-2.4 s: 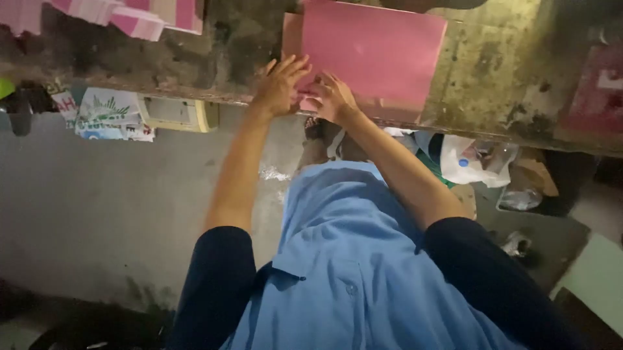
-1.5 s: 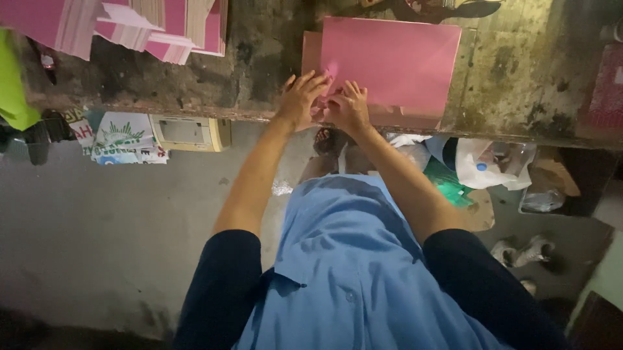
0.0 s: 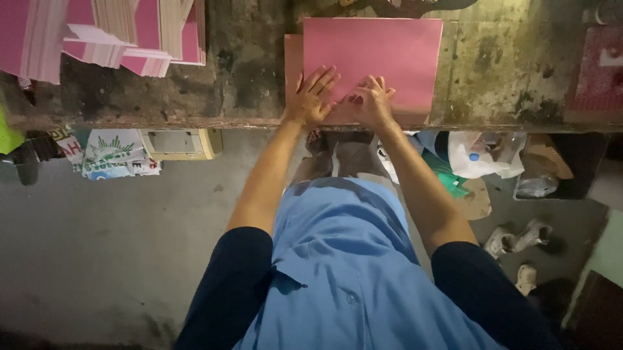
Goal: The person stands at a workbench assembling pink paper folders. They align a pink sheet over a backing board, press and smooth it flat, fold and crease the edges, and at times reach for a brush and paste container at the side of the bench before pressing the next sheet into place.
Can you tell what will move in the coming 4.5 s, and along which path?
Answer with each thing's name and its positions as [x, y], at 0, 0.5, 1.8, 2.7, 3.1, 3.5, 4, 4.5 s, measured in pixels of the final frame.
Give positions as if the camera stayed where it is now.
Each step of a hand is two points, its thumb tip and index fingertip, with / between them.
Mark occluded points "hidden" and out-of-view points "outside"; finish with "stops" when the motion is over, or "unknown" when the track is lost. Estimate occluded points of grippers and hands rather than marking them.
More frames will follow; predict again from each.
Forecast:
left hand: [336, 103]/[339, 76] [333, 118]/[343, 78] [343, 105]/[355, 79] [362, 109]/[357, 78] [367, 97]/[358, 75] [372, 97]/[364, 71] [366, 93]/[364, 67] [369, 102]/[373, 60]
right hand: [341, 103]/[344, 100] [342, 105]/[344, 100] [361, 105]/[364, 92] [366, 112]/[389, 71] [392, 91]/[387, 70] [381, 96]/[388, 69] [381, 85]/[382, 56] [381, 101]/[381, 64]

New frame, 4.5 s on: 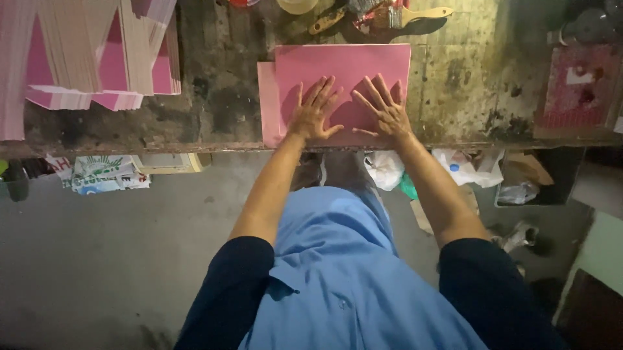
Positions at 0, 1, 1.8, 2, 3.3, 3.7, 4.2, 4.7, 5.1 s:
left hand: [343, 127]/[344, 88] [332, 120]/[339, 94] [341, 128]/[328, 82] [338, 121]/[330, 83] [314, 121]/[325, 100] [334, 127]/[324, 97] [344, 127]/[339, 87] [342, 123]/[340, 89] [328, 129]/[336, 100]
right hand: [353, 128]/[351, 93] [356, 118]/[357, 88] [351, 125]/[369, 78] [351, 125]/[368, 78] [355, 129]/[366, 86] [355, 129]/[365, 85] [345, 132]/[368, 80] [361, 115]/[363, 87] [362, 120]/[364, 87]

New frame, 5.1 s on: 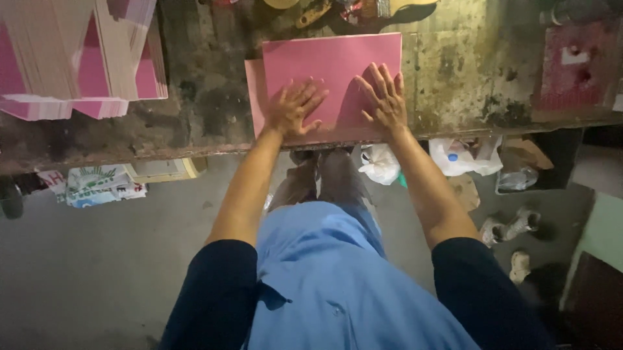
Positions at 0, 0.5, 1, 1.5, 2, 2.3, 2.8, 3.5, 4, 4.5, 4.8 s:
left hand: [322, 122]/[328, 92] [335, 74]/[324, 40] [345, 66]/[334, 27] [336, 131]/[333, 113] [337, 123]/[336, 119] [340, 99]/[334, 73] [335, 63]/[326, 38] [309, 82]/[313, 61] [340, 133]/[344, 121] [331, 131]/[339, 117] [332, 126]/[340, 119]
right hand: [356, 110]/[356, 75] [360, 93]/[370, 65] [360, 100]/[374, 74] [357, 136]/[364, 118] [366, 125]/[376, 112] [367, 133]/[373, 131] [370, 129]/[368, 128] [370, 128]/[368, 126] [364, 122]/[368, 122] [359, 115]/[396, 108] [387, 109]/[414, 107]

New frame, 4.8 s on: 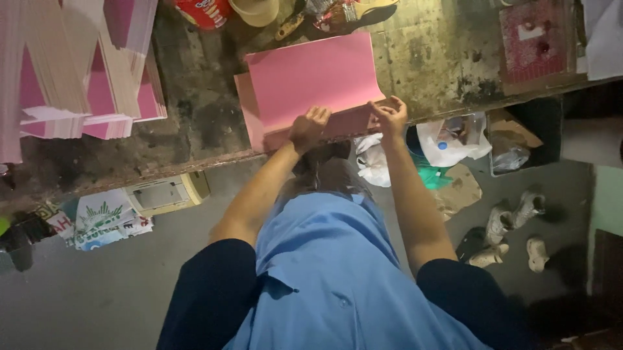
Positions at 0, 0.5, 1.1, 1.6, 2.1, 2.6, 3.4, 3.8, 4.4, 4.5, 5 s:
left hand: [321, 125]/[327, 117] [322, 124]/[327, 116] [360, 123]/[357, 116] [366, 117]/[366, 115] [371, 114]/[365, 110] [345, 119]/[341, 111] [300, 136]/[290, 124] [275, 140]/[264, 128] [328, 136]/[329, 126] [345, 128]/[347, 121] [347, 117]/[346, 118]
right hand: [368, 101]/[392, 97] [374, 95]/[370, 109] [375, 102]/[375, 112] [377, 102]/[375, 113] [377, 101]/[380, 112] [375, 101]/[379, 114] [374, 105]/[381, 117] [376, 105]/[384, 114] [378, 100]/[379, 109] [379, 100]/[379, 109] [356, 106]/[360, 120]

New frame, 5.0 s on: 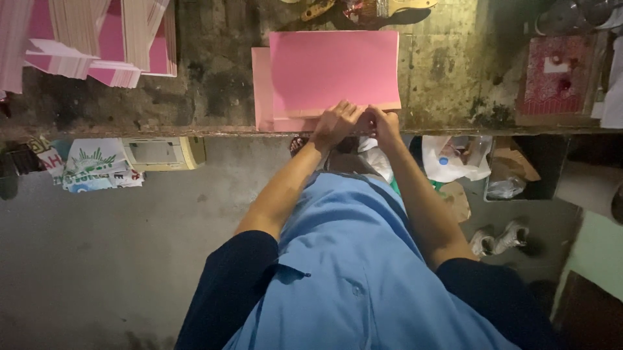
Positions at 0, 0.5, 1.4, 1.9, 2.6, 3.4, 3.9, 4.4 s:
left hand: [357, 113]/[356, 114] [338, 106]/[335, 114] [283, 113]/[287, 112] [284, 119]/[286, 119] [277, 125]/[276, 119] [306, 116]/[305, 115] [305, 115]/[303, 116] [316, 134]/[316, 118]
right hand: [369, 104]/[370, 118] [369, 107]/[370, 115] [372, 105]/[372, 114] [345, 106]/[343, 112] [344, 107]/[343, 111] [323, 106]/[325, 110] [382, 105]/[380, 112] [368, 106]/[370, 113]

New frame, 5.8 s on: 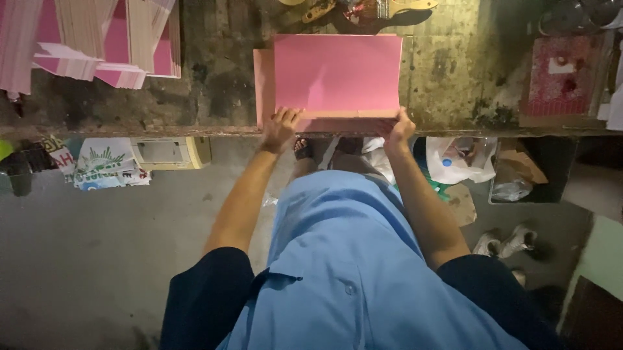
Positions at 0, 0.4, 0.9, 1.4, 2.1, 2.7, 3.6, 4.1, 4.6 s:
stack of pink paper sheets: [337, 77] [338, 76] [344, 86] [344, 84] [344, 88] [341, 84] [330, 88] [324, 90] [344, 104]
left hand: [294, 116]/[303, 111] [303, 119]/[307, 124] [333, 94]/[335, 66] [344, 73]/[340, 46] [340, 77]/[333, 50] [323, 71]/[316, 53] [325, 159]/[327, 137] [311, 141]/[280, 129] [294, 140]/[297, 134]
right hand: [405, 105]/[391, 112] [374, 101]/[378, 111] [375, 116]/[371, 122] [377, 114]/[373, 118] [372, 111]/[370, 114] [372, 99]/[377, 100] [359, 100]/[369, 99] [360, 98]/[361, 113] [378, 97]/[385, 85]

